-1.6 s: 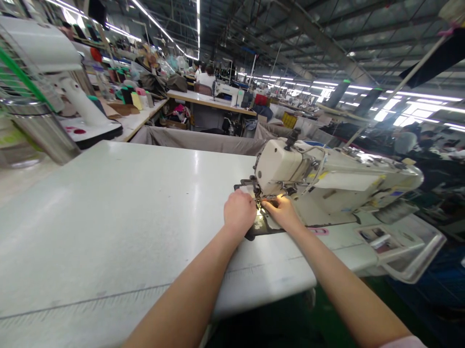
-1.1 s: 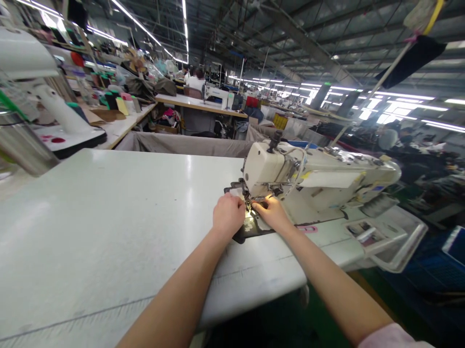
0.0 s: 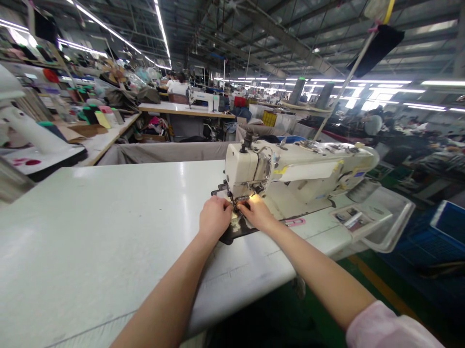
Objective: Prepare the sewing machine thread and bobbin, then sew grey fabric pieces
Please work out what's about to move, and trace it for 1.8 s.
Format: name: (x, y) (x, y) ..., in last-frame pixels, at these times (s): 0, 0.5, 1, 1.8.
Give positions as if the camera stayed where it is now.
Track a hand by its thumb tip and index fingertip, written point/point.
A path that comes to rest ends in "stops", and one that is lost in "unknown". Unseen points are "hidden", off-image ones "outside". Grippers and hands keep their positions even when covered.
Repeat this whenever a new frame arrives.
right hand: (238, 206)/(236, 205) (239, 205)/(238, 206) (244, 201)/(245, 202) (243, 203)/(243, 205)

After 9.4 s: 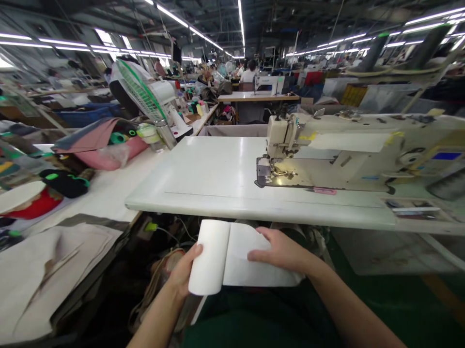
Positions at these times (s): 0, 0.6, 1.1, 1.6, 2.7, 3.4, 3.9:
white tissue paper roll: (209, 257) (192, 236) (196, 224) hidden hidden hidden hidden
white tissue sheet: (262, 259) (255, 267) (203, 196) (171, 198) (211, 140) (249, 157) (224, 148)
left hand: (207, 246)/(213, 241) (196, 233)/(186, 229) (210, 229)/(211, 226) (154, 230)/(162, 239) (159, 183)/(157, 181) stops
right hand: (250, 258)/(249, 246) (249, 251)/(247, 245) (204, 198)/(203, 201) (157, 214)/(159, 195) (198, 139)/(207, 136) (233, 157)/(246, 153) (213, 143)/(221, 144)

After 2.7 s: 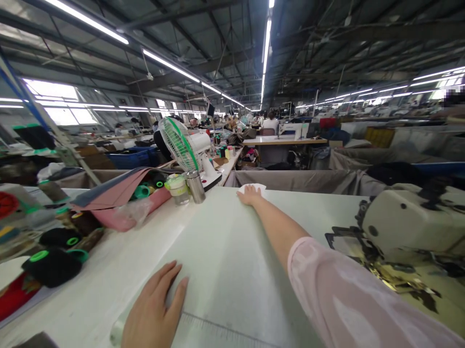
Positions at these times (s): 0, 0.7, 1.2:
white tissue sheet: (251, 191) (319, 230) (274, 208)
right hand: (237, 191)/(246, 185) (294, 228)/(310, 219) (261, 202)/(268, 200)

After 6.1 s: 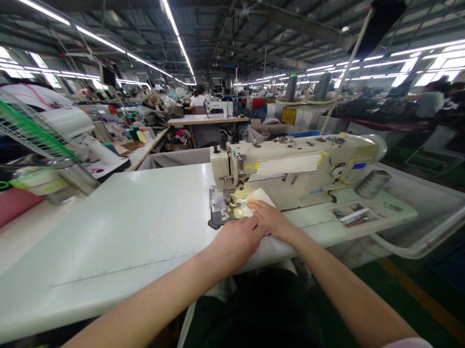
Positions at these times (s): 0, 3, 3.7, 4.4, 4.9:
pink thread snips: (267, 234) (198, 249) stops
white tissue sheet: (256, 203) (239, 195) (241, 196) (236, 200) (231, 201)
left hand: (261, 234)/(262, 233) (221, 200)/(224, 201) (225, 206)/(224, 203) (223, 206)/(228, 206) (222, 205)/(230, 207)
right hand: (255, 212)/(246, 207) (234, 194)/(242, 197) (232, 195)/(233, 193) (236, 199)/(234, 199) (235, 198)/(233, 205)

